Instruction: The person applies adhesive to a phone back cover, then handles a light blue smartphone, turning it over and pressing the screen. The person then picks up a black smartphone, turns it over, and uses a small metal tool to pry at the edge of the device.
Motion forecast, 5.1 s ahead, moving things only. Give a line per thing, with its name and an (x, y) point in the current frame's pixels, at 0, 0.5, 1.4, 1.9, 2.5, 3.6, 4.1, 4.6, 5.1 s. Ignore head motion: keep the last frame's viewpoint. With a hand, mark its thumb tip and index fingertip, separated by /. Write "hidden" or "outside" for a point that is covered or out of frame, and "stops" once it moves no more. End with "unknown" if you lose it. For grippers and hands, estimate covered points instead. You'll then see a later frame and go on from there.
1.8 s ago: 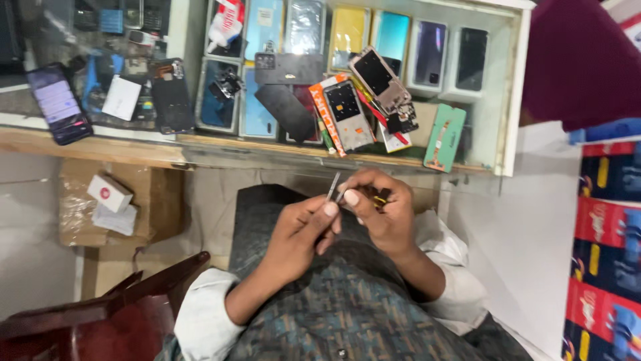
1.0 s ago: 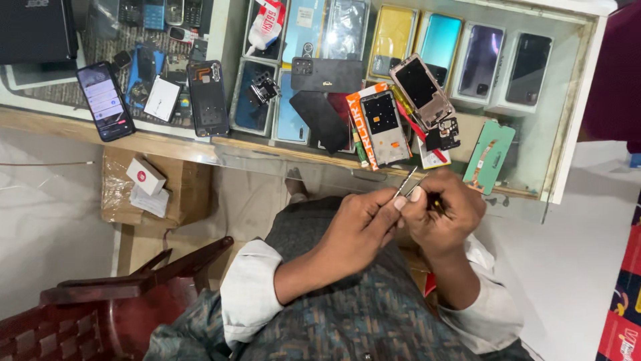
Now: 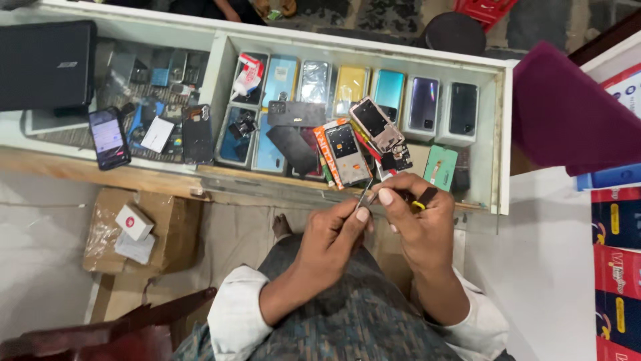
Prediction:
metal tweezers: (360, 204) (336, 211) (227, 210) (204, 207) (192, 200) (163, 194) (178, 206) (162, 215) (112, 220)
yellow and black utility knife: (417, 203) (386, 191) (268, 190) (257, 217) (246, 199) (228, 206) (296, 239) (191, 208) (235, 230)
left hand: (364, 213)/(365, 231) (340, 221)/(337, 234) (224, 210)/(231, 238) (198, 213)/(218, 233) (186, 201)/(202, 228) (158, 195)/(174, 224) (171, 207)/(192, 229) (153, 225)/(179, 241) (117, 226)/(118, 195)
right hand: (384, 192)/(380, 191) (358, 203)/(355, 200) (242, 193)/(246, 197) (227, 205)/(231, 199) (215, 195)/(218, 186) (221, 201)/(223, 206) (275, 228)/(281, 221) (172, 203)/(173, 215) (217, 224)/(216, 219)

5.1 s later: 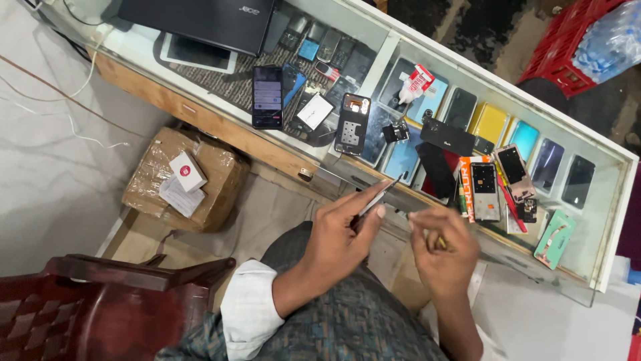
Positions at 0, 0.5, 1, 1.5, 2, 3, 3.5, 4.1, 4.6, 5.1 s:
metal tweezers: (374, 203) (398, 202) (397, 195) (399, 197) (416, 203) (438, 231) (430, 235) (444, 234) (424, 219) (424, 216)
yellow and black utility knife: (439, 241) (444, 215) hidden hidden hidden (470, 256) (494, 266) (475, 259) (468, 247) (460, 234)
left hand: (382, 210)/(387, 181) (391, 205)/(401, 204) (390, 204)/(393, 205) (393, 204)/(396, 214) (408, 213)/(411, 222) (433, 236)/(430, 244) (426, 238)/(422, 249) (439, 233)/(433, 252) (418, 223)/(415, 239) (419, 222)/(413, 230)
right hand: (413, 228)/(416, 223) (411, 205)/(411, 197) (408, 190)/(399, 197) (414, 193)/(403, 201) (431, 205)/(422, 207) (456, 229)/(445, 231) (471, 242)/(476, 241) (459, 239)/(455, 232) (447, 214)/(431, 217) (452, 206)/(445, 208)

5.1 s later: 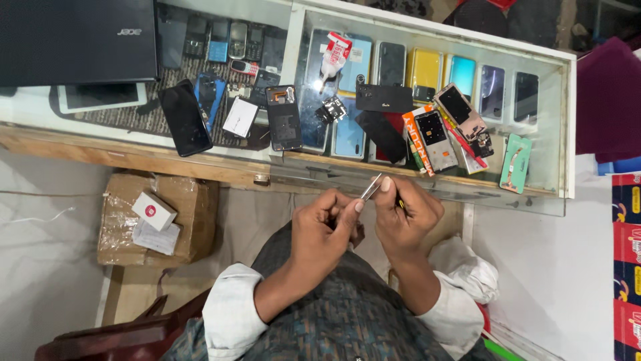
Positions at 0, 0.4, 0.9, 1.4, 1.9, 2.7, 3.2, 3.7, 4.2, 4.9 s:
metal tweezers: (365, 196) (372, 202) (355, 205) (370, 219) (425, 268) outside outside outside outside outside
yellow and black utility knife: (402, 204) (415, 212) (511, 221) (469, 256) (466, 287) hidden hidden outside outside outside
left hand: (360, 204)/(359, 213) (366, 210)/(360, 215) (346, 205)/(351, 222) (364, 208)/(369, 231) (421, 269)/(417, 286) outside outside outside outside outside
right hand: (385, 179)/(382, 181) (397, 188)/(393, 191) (478, 197)/(479, 198) (440, 238)/(444, 238) (440, 273)/(435, 275) outside outside outside outside outside

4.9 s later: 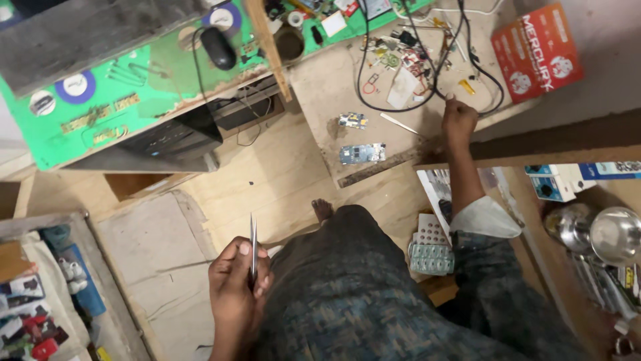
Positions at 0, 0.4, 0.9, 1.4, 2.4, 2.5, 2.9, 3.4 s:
metal tweezers: (253, 251) (224, 256) (143, 259) outside outside outside hidden hidden
yellow and black utility knife: (436, 132) (429, 121) (429, 121) hidden hidden hidden hidden hidden
left hand: (244, 245)/(260, 256) (209, 252)/(229, 258) (130, 277)/(139, 272) outside outside outside outside outside
right hand: (452, 87)/(446, 108) (441, 105)/(443, 105) (166, 246)/(159, 241) outside outside outside outside outside

